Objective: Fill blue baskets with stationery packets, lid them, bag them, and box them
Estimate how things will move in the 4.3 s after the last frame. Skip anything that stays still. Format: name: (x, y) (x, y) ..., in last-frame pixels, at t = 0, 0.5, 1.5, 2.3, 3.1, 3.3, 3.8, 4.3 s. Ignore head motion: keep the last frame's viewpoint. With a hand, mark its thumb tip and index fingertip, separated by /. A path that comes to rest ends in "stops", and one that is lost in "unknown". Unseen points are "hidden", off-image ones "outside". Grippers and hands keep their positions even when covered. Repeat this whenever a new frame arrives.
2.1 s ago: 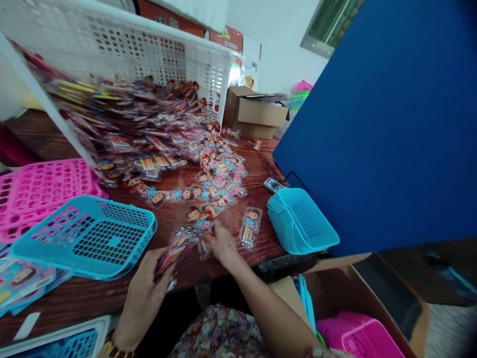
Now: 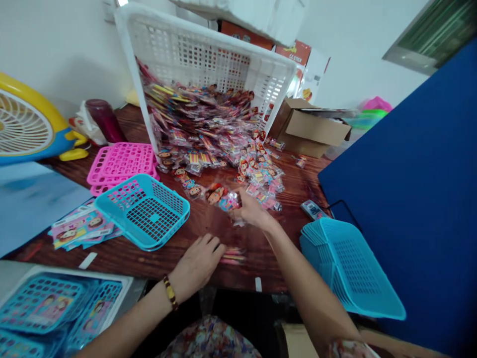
stack of pink stationery packets: (225, 256) (230, 247) (229, 242) (228, 251) stops
left hand: (213, 258)/(224, 253) (222, 250)/(227, 244) (220, 249)/(230, 234) (220, 261)/(229, 244) (220, 260)/(230, 243) (220, 260)/(230, 243) (220, 260)/(230, 243) (216, 259)/(230, 245)
right hand: (231, 212)/(231, 196) (251, 228)/(242, 225) (262, 207)/(266, 198) (241, 210)/(244, 208) (261, 197)/(263, 198) (245, 199)/(246, 195) (267, 191)/(265, 190) (255, 197)/(262, 193)

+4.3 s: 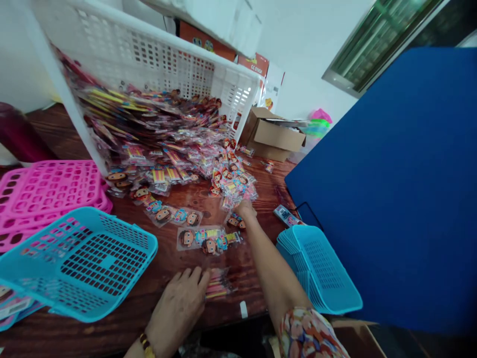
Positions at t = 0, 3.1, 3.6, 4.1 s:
right hand: (231, 211)/(238, 205) (246, 191)/(246, 190) (234, 211)/(221, 210) unknown

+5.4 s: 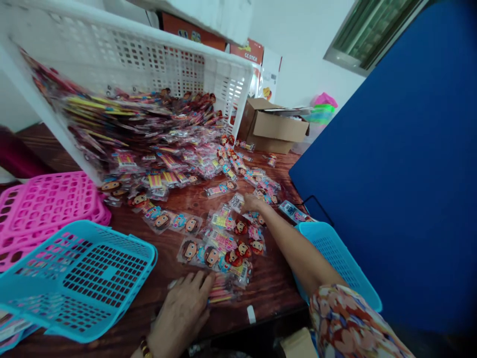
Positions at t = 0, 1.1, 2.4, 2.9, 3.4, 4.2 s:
stack of pink stationery packets: (212, 288) (210, 291) (213, 296) (205, 309) stops
red-haired doll packet: hidden hidden (263, 235) (256, 226) (248, 224) (227, 226)
left hand: (199, 303)/(215, 277) (204, 306)/(212, 280) (205, 316)/(209, 279) (185, 320)/(213, 276) stops
right hand: (242, 214)/(243, 203) (223, 213)/(221, 199) (221, 268)/(204, 255) (258, 224)/(268, 222) (256, 221)/(256, 222) (236, 241)/(232, 230)

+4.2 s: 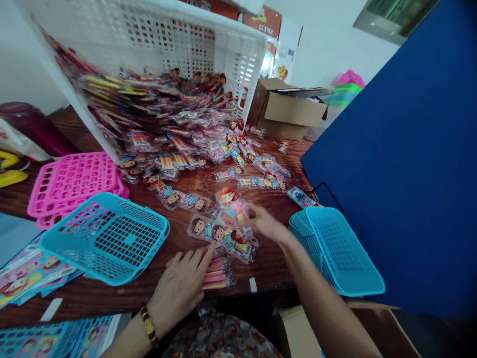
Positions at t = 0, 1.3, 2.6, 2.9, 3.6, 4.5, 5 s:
stack of pink stationery packets: (209, 273) (208, 274) (209, 273) (209, 272) (208, 275) (210, 281) (210, 287)
red-haired doll packet: (233, 206) (227, 182) (222, 182) (245, 196) hidden (232, 235) (244, 222)
left hand: (196, 283)/(216, 245) (194, 284)/(214, 246) (191, 283)/(214, 247) (195, 284)/(215, 247) (195, 283)/(214, 247) (196, 292)/(216, 253) (198, 299)/(220, 263)
right hand: (241, 221)/(238, 211) (227, 189)/(233, 188) (226, 193)/(231, 187) (242, 209)/(250, 206) unknown

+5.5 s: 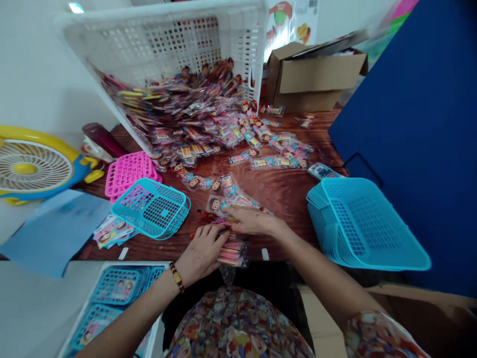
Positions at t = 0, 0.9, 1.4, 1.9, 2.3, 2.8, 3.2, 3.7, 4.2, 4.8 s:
blue plastic basket: (152, 209) (152, 209) (152, 209) (152, 209) (155, 209) (159, 217) (158, 215) (155, 214) (150, 201) (150, 201)
stack of pink stationery packets: (226, 251) (229, 244) (212, 245) (200, 243) (197, 230) (118, 218) (132, 221) (144, 218) (154, 199) (154, 199)
left hand: (217, 260)/(231, 233) (222, 249)/(223, 229) (221, 248)/(221, 228) (115, 223)/(102, 214) (121, 205)/(108, 201) (124, 218)/(121, 206) (124, 217)/(123, 206) (153, 223)/(153, 228) (170, 221)/(172, 218) (179, 218)/(183, 202)
right hand: (231, 228)/(221, 219) (223, 242)/(218, 206) (227, 261)/(215, 215) (229, 251)/(217, 223) (228, 242)/(222, 211) (155, 221)/(168, 198) (159, 234)/(168, 202) (175, 214)/(175, 212) (196, 178)/(197, 179) (228, 197)/(219, 193)

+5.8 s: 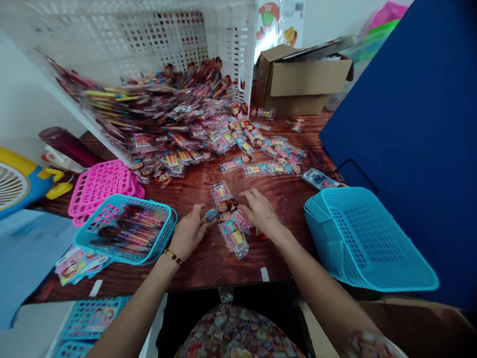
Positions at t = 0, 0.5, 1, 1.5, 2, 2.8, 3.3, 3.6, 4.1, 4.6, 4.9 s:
stack of blue stationery packets: (211, 216) (204, 228) (202, 225) (217, 247) (218, 237) (222, 227) (223, 228) (224, 227) (227, 223) (230, 225) (225, 235)
brown-haired doll packet: (234, 235) (236, 224) (204, 223) hidden hidden hidden hidden hidden hidden hidden hidden
brown-haired doll packet: (236, 163) (236, 163) (236, 163) (236, 163) (236, 163) (236, 163) (232, 169) (221, 211) hidden hidden hidden
left hand: (207, 221)/(207, 212) (202, 234)/(197, 236) (206, 233)/(203, 226) (205, 249)/(211, 248) (206, 239)/(213, 230) (206, 232)/(215, 224) (206, 232)/(217, 223) (212, 229)/(216, 224) (208, 231)/(220, 220) (210, 234)/(223, 223) (211, 243)/(220, 228)
right hand: (239, 206)/(236, 200) (237, 230)/(236, 229) (225, 235)/(225, 232) (239, 220)/(239, 220) (223, 203)/(226, 194) (247, 176)/(245, 171) (236, 175)/(235, 164) (219, 213)/(217, 203) (266, 153)/(267, 149) (237, 182)/(238, 166) (220, 204)/(217, 195)

